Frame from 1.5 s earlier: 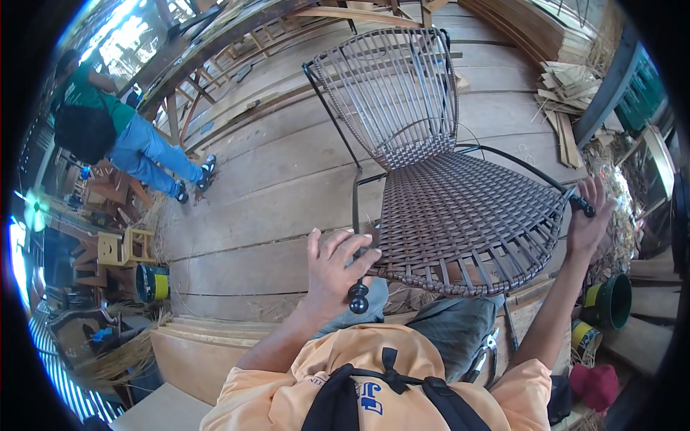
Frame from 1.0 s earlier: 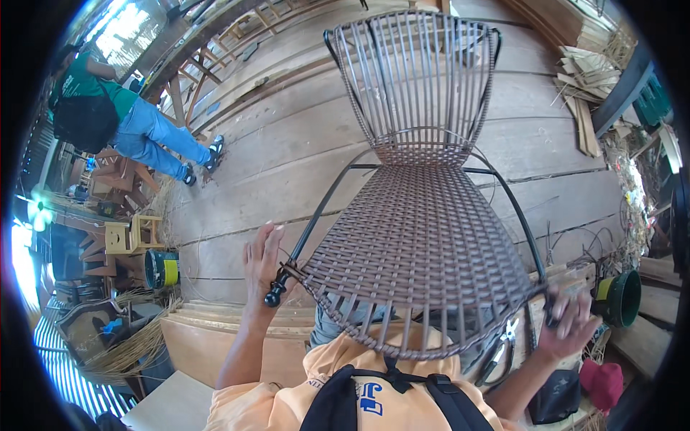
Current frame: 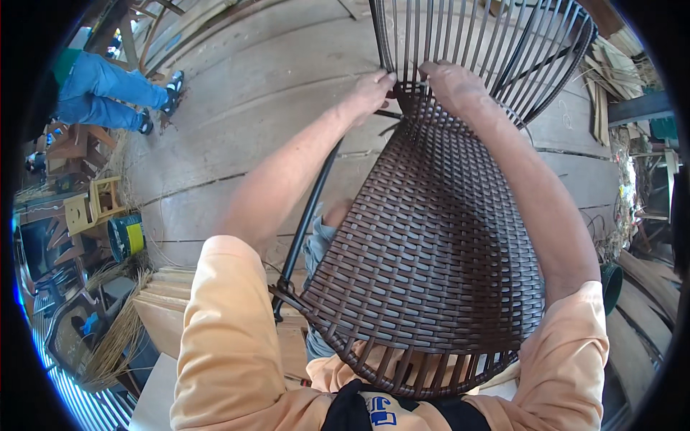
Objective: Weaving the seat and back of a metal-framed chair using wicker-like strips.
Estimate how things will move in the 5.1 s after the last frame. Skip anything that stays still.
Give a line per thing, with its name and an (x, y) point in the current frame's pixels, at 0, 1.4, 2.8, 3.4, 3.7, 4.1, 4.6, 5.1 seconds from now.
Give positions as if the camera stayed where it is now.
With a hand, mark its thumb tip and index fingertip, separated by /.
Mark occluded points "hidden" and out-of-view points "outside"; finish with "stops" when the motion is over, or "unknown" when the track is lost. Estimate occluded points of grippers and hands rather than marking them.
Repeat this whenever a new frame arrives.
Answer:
metal-framed brown wicker chair: (447, 172) (440, 177) (436, 177) (457, 175) (456, 178) (454, 176) (469, 177) (467, 180)
long brown wicker strip: (415, 86) hidden hidden (445, 57) (531, 41) (525, 36) (541, 34) (508, 62)
left hand: (393, 77)/(397, 81) (399, 80)/(415, 89) (420, 90)/(424, 83) (425, 104)/(416, 74) (433, 106)/(418, 72) (433, 108)/(414, 71) (431, 103)/(424, 80) (433, 112)/(431, 85)
right hand: (438, 79)/(426, 70) (429, 91)/(416, 81) (460, 80)/(452, 78) (425, 30)/(432, 35) (432, 13)/(435, 11) (422, 12)/(427, 10) (436, 12)/outside (447, 28)/(451, 29)

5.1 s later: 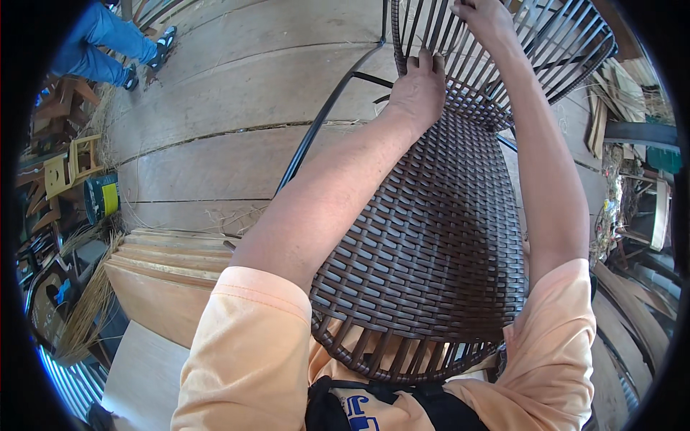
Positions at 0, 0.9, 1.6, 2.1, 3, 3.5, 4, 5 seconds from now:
metal-framed brown wicker chair: (458, 162) (460, 160) (458, 159) (457, 153) (442, 158) (431, 150) (427, 142) (440, 148)
long brown wicker strip: (517, 54) (541, 34) (544, 32) (473, 72) (492, 133) (563, 72) (513, 42) (426, 95)
left hand: (432, 87)/(434, 60) (445, 88)/(452, 64) (447, 86)/(461, 62) (430, 90)/(450, 72) (498, 123)/(474, 128) unknown
right hand: (462, 8)/(466, 9) (494, 16)/outside (489, 16)/(498, 11) (498, 137)/(500, 129) (494, 159)/(487, 149) (492, 158)/(490, 158) (511, 99)/(502, 106) (477, 109)/(466, 94)

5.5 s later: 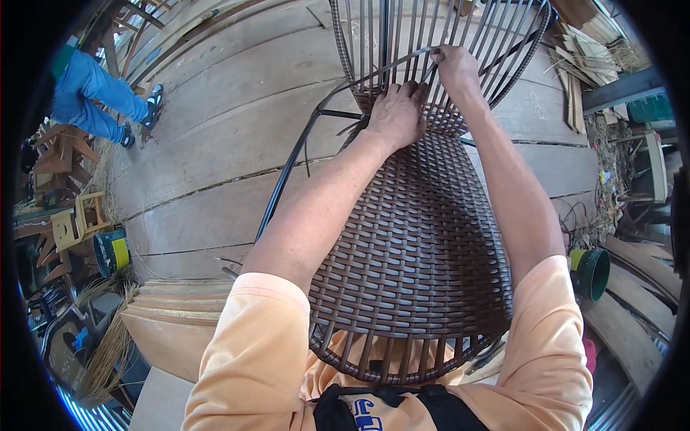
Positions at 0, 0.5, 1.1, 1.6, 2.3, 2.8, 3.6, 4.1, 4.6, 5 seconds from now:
long brown wicker strip: (388, 67) (385, 38) (393, 35) (429, 59) (444, 64) (447, 58) (444, 40) (461, 49) (531, 144) (475, 109)
left hand: (417, 118)/(421, 85) (417, 111)/(423, 89) (426, 116)/(435, 95) (443, 118)/(451, 101) (450, 124)/(454, 106) (443, 124)/(457, 104) (447, 123)/(454, 98) (442, 124)/(459, 102) (440, 118)/(453, 105) (454, 115)/(466, 103)
right hand: (434, 51)/(434, 52) (440, 48)/(452, 33) (454, 41)/(454, 36) (473, 64)/(472, 69) (490, 84)/(490, 86) (484, 76)/(482, 74) (489, 45)/(494, 37) (494, 75)/(508, 64) (557, 210)/(557, 215) (476, 110)/(482, 112)

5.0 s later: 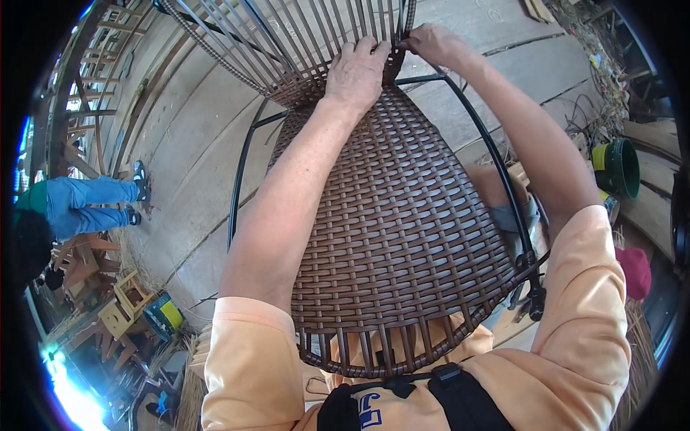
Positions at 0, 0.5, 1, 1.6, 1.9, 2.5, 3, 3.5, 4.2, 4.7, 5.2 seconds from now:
metal-framed brown wicker chair: (356, 145) (353, 147) (357, 149) (351, 152) (351, 153) (347, 154) (349, 155) (349, 148) (342, 142) (341, 145) (349, 144)
long brown wicker strip: (401, 44) (399, 58) (410, 58) hidden hidden hidden hidden (399, 53) (432, 52) stops
left hand: (372, 64)/(380, 45) (369, 74)/(385, 53) (375, 77)/(384, 54) (373, 79)/(380, 56) (371, 74)/(379, 54) (371, 77)/(374, 54) (380, 78)/(381, 50) (383, 78)/(389, 57) (286, 90)/(290, 67) (283, 88)/(292, 73) (264, 84)/(268, 85)
right hand: (402, 46)/(412, 44) (401, 57)/(415, 58) (416, 74)/(414, 61) (398, 90)/(393, 74) (400, 90)/(394, 77) (394, 56)/(397, 62) (404, 57)/(419, 58) (414, 52)/(431, 58) (328, 63)/(306, 54) (327, 68)/(320, 61) (316, 79)/(307, 72)

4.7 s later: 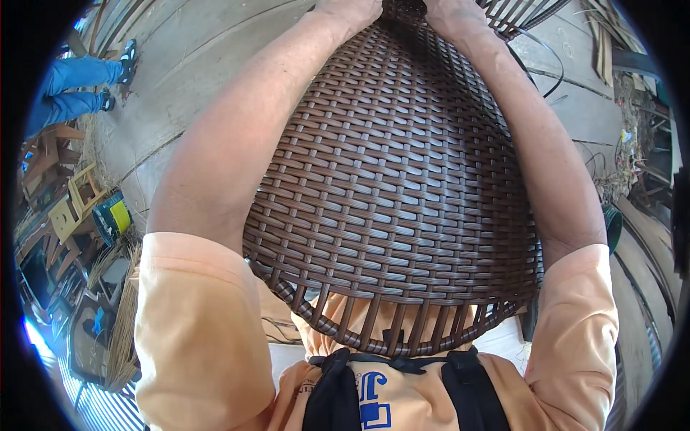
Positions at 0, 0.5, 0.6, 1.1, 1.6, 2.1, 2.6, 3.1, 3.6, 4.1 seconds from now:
metal-framed brown wicker chair: (401, 81) (404, 84) (405, 85) (416, 82) (419, 91) (412, 86) (421, 78) (402, 79) (404, 73) (414, 83)
long brown wicker strip: (558, 65) (558, 65) (558, 65) (558, 65) (521, 34) (518, 42) (506, 34) (517, 30) (570, 106) (543, 57)
left hand: outside outside outside outside (470, 26)/(486, 17) (467, 31)/(480, 19) (476, 23)/(500, 17) (498, 13)/(495, 4) (502, 18)/(490, 11) (505, 36)/(491, 26)
right hand: (428, 3)/outside (409, 6)/outside outside (454, 1)/outside (515, 24)/(516, 22) (509, 42)/(509, 44) (491, 26)/(496, 36) (482, 13)/(481, 15) (485, 8)/(489, 8) (497, 23)/(486, 21)

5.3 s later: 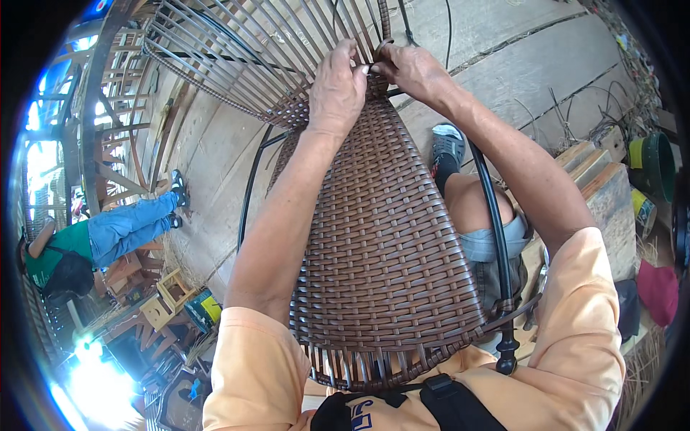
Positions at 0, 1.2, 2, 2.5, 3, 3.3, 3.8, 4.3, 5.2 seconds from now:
metal-framed brown wicker chair: (350, 156) (360, 158) (341, 166) (353, 163) (344, 163) (344, 156) (353, 152) (329, 166) (321, 158)
long brown wicker strip: (372, 68) (459, 75) (386, 60) (399, 63) hidden hidden hidden (384, 79) (393, 67)
left hand: (361, 65)/(353, 42) (372, 79)/(382, 59) (365, 81)/(382, 63) (370, 82)/(382, 65) (370, 85)/(382, 64) (326, 95)/(336, 75) (339, 106)/(339, 85) (468, 351)/(474, 309) (365, 355)/(374, 329)
right hand: (379, 63)/(382, 56) (592, 118)/(591, 125) (404, 67)/(407, 68) (400, 68)/(400, 66) (389, 70)/(387, 62) (382, 65)/(384, 64) (393, 61)/(399, 67) (381, 77)/(380, 77) (407, 61)/(419, 77)

